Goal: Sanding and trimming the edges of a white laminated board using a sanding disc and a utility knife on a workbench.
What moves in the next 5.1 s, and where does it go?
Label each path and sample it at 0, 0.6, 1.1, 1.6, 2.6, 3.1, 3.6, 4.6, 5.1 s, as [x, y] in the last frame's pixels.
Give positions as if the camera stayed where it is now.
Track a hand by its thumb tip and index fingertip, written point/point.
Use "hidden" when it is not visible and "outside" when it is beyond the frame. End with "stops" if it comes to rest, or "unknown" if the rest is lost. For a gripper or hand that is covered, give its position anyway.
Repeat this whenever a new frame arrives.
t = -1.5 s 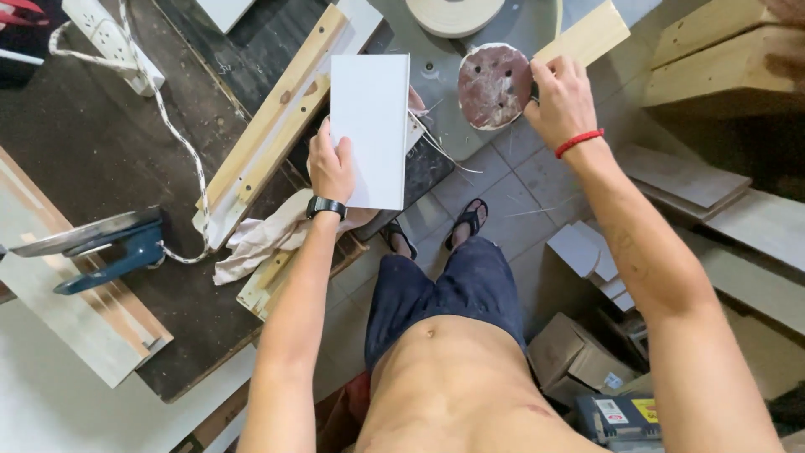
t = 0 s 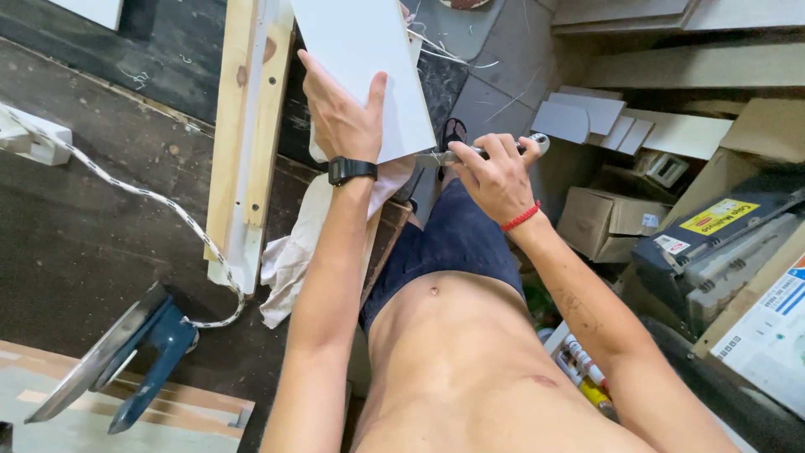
white laminated board: [364, 57] [363, 61] [363, 64] [364, 63] [363, 69] [360, 58] [367, 60] [372, 72] [371, 73]
utility knife: [484, 151] [482, 144] [481, 142] [482, 144] [477, 103] outside [468, 43] [485, 149] [482, 147]
left hand: [382, 70]/[294, 55] [380, 70]/[297, 54] [380, 71]/[296, 54] [381, 71]/[297, 54] [353, 76]/[303, 56] stops
right hand: [459, 155]/[455, 150] [458, 150]/[454, 143] [459, 149]/[454, 142] [461, 149]/[455, 142] [453, 110]/[447, 104] outside unknown

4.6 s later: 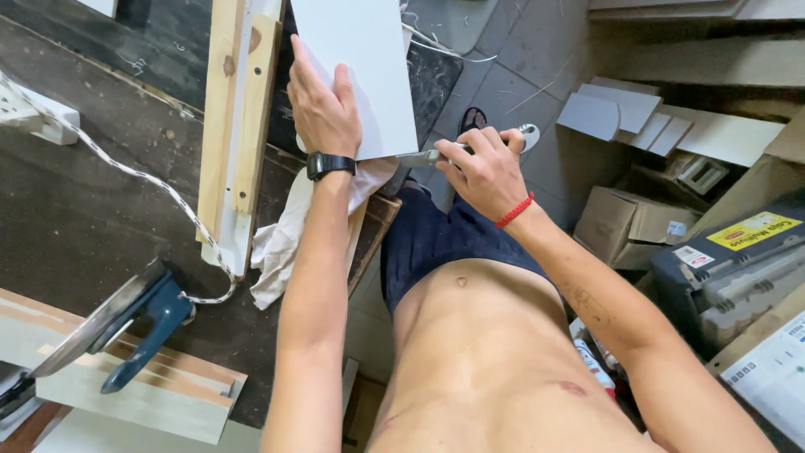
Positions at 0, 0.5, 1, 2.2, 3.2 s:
white laminated board: [356, 60] [355, 62] [354, 60] [347, 50] [340, 56]
utility knife: [468, 147] [465, 144] [464, 128] hidden [463, 135]
left hand: [337, 63]/[290, 39] [338, 62]/[290, 39] [337, 62]/[288, 39] [331, 65]/[287, 40] [317, 81]/[273, 57]
right hand: [443, 154]/[442, 151] [440, 149]/[438, 146] [438, 134]/[436, 130] unknown

